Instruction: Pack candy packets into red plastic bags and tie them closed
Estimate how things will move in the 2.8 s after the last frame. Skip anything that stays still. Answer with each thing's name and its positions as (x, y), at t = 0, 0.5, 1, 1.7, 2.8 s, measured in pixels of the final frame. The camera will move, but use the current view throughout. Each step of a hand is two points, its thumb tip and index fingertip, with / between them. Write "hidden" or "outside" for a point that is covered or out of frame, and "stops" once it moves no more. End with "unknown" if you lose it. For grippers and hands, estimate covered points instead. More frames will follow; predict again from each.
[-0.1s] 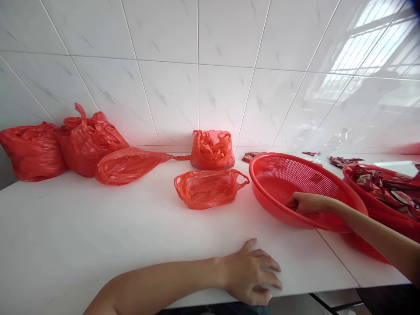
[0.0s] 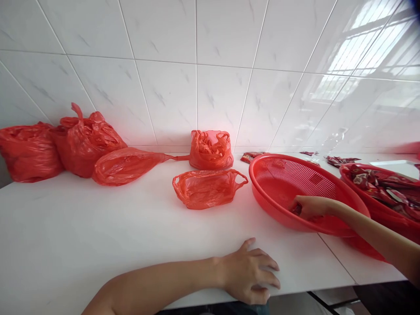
bunch of red candy packets: (296, 208) (287, 181) (233, 186) (213, 186) (216, 202)
small open red plastic bag: (208, 189) (208, 189) (208, 189) (208, 189) (209, 203)
left hand: (272, 299)/(279, 290) (271, 273)/(279, 260) (230, 193)/(224, 175) (207, 190)/(210, 178) (215, 199)/(211, 196)
right hand: (304, 223)/(302, 223) (276, 178)/(272, 174) (228, 177)/(224, 176) (212, 172)/(212, 179) (218, 186)/(216, 197)

